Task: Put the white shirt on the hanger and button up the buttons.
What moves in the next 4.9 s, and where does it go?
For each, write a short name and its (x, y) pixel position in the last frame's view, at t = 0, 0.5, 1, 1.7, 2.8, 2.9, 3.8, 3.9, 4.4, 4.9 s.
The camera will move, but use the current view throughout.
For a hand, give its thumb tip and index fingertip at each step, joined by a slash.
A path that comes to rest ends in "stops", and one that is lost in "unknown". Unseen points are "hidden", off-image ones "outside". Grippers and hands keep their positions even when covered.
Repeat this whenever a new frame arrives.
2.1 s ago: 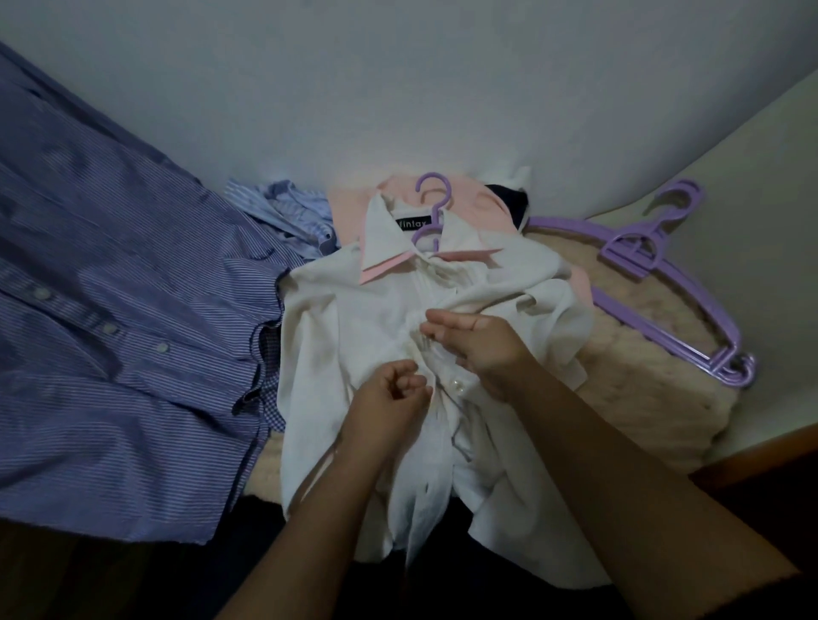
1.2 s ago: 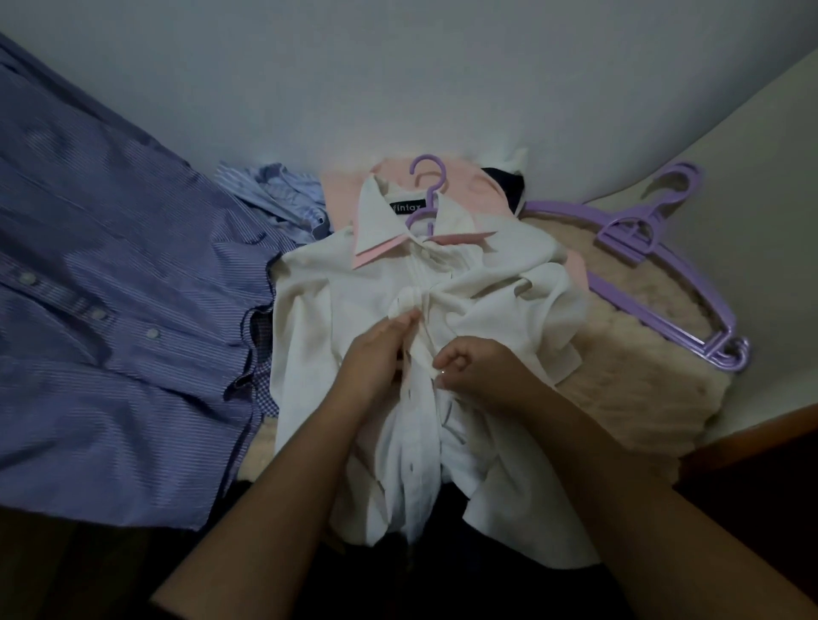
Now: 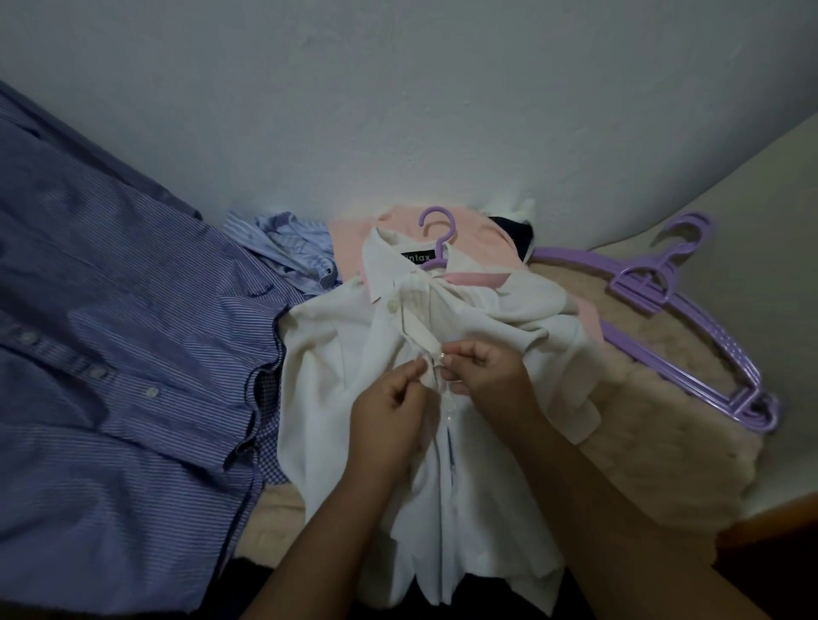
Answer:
white shirt with pink-trimmed collar: (441, 403) (433, 423) (435, 428) (437, 413) (440, 416) (440, 412) (435, 418) (433, 419) (428, 419) (429, 409)
left hand: (412, 379)/(424, 353) (411, 423)/(424, 434) (410, 429)/(425, 418) (438, 450)/(428, 417) (437, 426)/(443, 408) (444, 432)/(444, 410) (432, 436)/(448, 415) (429, 431)/(442, 409) (400, 382)/(397, 363) (418, 429)/(404, 405)
right hand: (445, 358)/(438, 352) (439, 417)/(434, 411) (442, 428)/(432, 417) (438, 432)/(432, 423) (451, 429)/(452, 441) (452, 425)/(447, 426) (448, 419)/(457, 412) (440, 414)/(450, 409) (443, 358)/(433, 356) (443, 407)/(448, 367)

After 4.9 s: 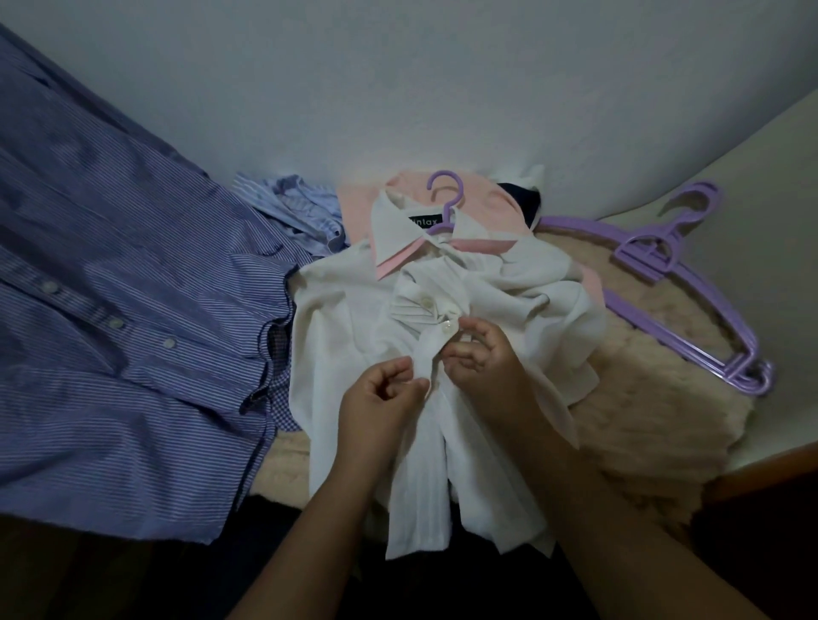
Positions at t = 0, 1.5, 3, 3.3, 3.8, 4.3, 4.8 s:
white shirt with pink-trimmed collar: (435, 364) (435, 375) (436, 386) (435, 383) (431, 386) (438, 393) (440, 431)
left hand: (424, 382)/(410, 360) (411, 408)/(412, 406) (435, 446)/(426, 408) (428, 434)/(422, 405) (422, 373)/(419, 359) (433, 410)/(430, 366) (432, 437)/(436, 393)
right hand: (448, 363)/(453, 324) (424, 415)/(430, 418) (434, 424)/(422, 409) (440, 424)/(430, 415) (431, 366)/(441, 357) (440, 368)/(438, 368) (445, 403)/(444, 398)

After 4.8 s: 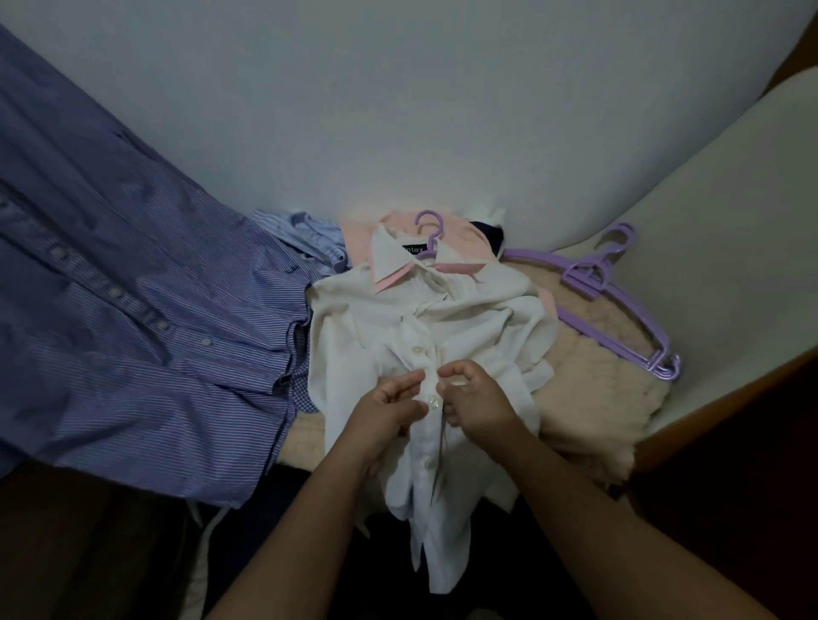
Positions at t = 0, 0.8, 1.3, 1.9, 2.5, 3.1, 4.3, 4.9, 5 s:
white shirt with pink-trimmed collar: (432, 403) (449, 360) (436, 340) (437, 350) (448, 368) (452, 367) (445, 347) (496, 270) (498, 256)
purple plastic hanger: (431, 251) (431, 251) (431, 251) (430, 254) (457, 261) (458, 282) (457, 225) (506, 78) (519, 47)
left hand: (426, 408)/(428, 373) (421, 287)/(423, 272) (401, 231)/(392, 219) (400, 259)/(416, 247) (400, 288)/(440, 261) (412, 267)/(410, 240) (407, 246)/(406, 229) (495, 137)/(509, 27) (501, 104)/outside
right hand: (436, 382)/(435, 376) (486, 283)/(479, 281) (465, 248)/(465, 245) (450, 266)/(439, 246) (478, 274)/(467, 250) (499, 278)/(501, 255) (478, 184)/(461, 165) outside outside

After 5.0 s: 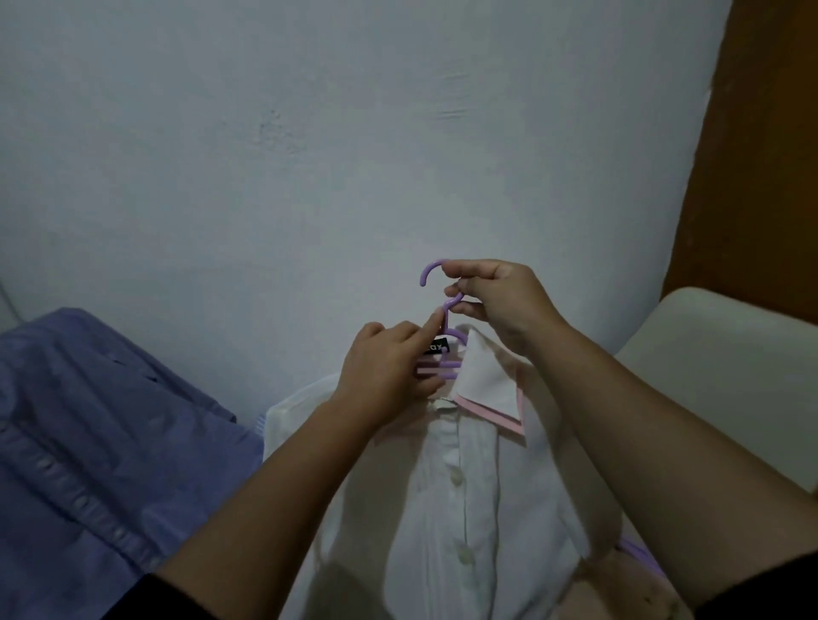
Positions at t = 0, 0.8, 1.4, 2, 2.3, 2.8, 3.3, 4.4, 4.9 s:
white shirt with pink-trimmed collar: (450, 499) (428, 458) (423, 420) (429, 394) (425, 391) (418, 388) (432, 386) (416, 354) (406, 348)
purple plastic hanger: (444, 343) (412, 220) (397, 167) (393, 166) (382, 164) (357, 147) (361, 142) (393, 158) (381, 121)
left hand: (439, 373)/(438, 307) (418, 277)/(399, 167) (406, 225)/(383, 116) (399, 220)/(377, 126) (394, 215)/(365, 124) (375, 193)/(336, 107) (380, 184)/(338, 97) (384, 208)/(350, 134) (366, 181)/(322, 62)
right hand: (461, 286)/(440, 272) (502, 224)/(508, 227) (542, 186)/(540, 186) (586, 184)/(577, 192) (586, 203)/(569, 216) (598, 197)/(581, 202) (674, 151)/(664, 155) (395, 192)/(414, 46) (393, 158)/(406, 66)

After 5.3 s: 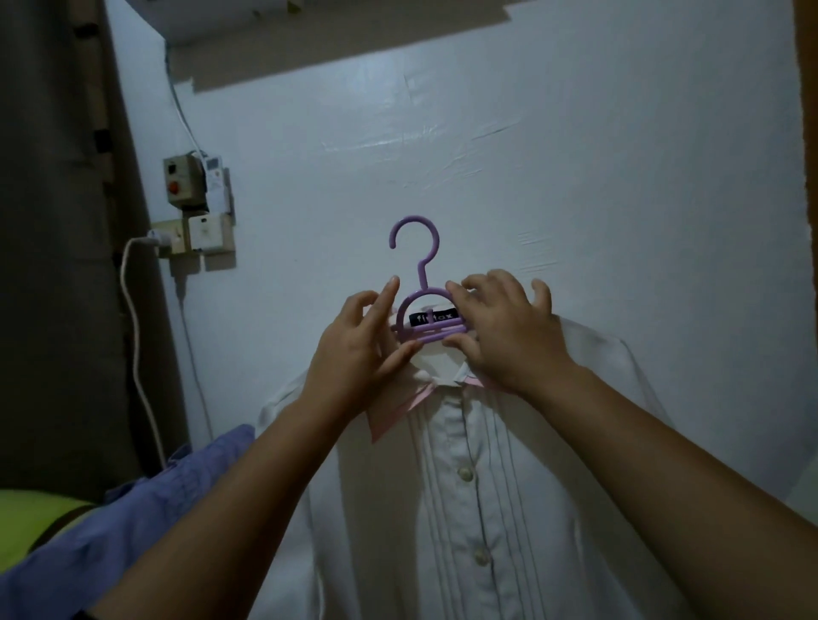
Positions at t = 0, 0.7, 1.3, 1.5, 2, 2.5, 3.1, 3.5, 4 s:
white shirt with pink-trimmed collar: (473, 492) (400, 491) (366, 510) (369, 508) (349, 504) (273, 524) (218, 600) (217, 613) outside
purple plastic hanger: (428, 311) (355, 323) (326, 338) (336, 334) (320, 332) (169, 357) hidden hidden hidden
left hand: (419, 337)/(393, 277) (315, 337)/(309, 285) (311, 398)/(292, 318) (273, 450)/(254, 353) (211, 435)/(195, 365) (104, 464)/(54, 404) (35, 530)/outside (84, 514)/(40, 496) (255, 530)/(232, 487)
right hand: (448, 334)/(453, 284) (350, 357)/(368, 288) (314, 367)/(324, 295) (322, 364)/(335, 294) (302, 360)/(322, 296) (212, 423)/(248, 369) (112, 510)/(151, 452) (129, 521)/(166, 463) (272, 531)/(297, 480)

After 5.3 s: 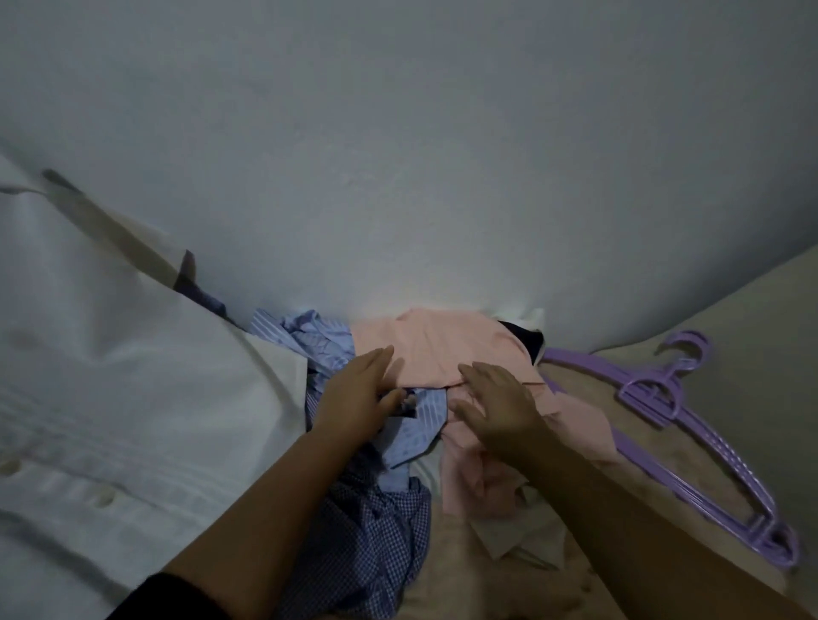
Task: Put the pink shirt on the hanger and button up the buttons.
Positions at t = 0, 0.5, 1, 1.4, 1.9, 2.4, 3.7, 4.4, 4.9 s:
pink shirt: (460, 371) (451, 377) (455, 375) (469, 420) (465, 422) (450, 471) (421, 582) (424, 502) (406, 537)
left hand: (403, 386)/(388, 340) (384, 390)/(387, 365) (388, 379)/(392, 350) (412, 462)/(413, 413) (412, 406)/(399, 350) (386, 499)/(378, 415) (351, 486)/(337, 411) (287, 393)/(253, 357) (322, 420)/(282, 367)
right hand: (448, 399)/(458, 362) (450, 403)/(450, 352) (467, 387)/(461, 366) (488, 486)/(483, 435) (460, 479)/(452, 422) (462, 456)/(476, 393) (431, 504)/(425, 440) (540, 446)/(551, 411) (434, 465)/(452, 428)

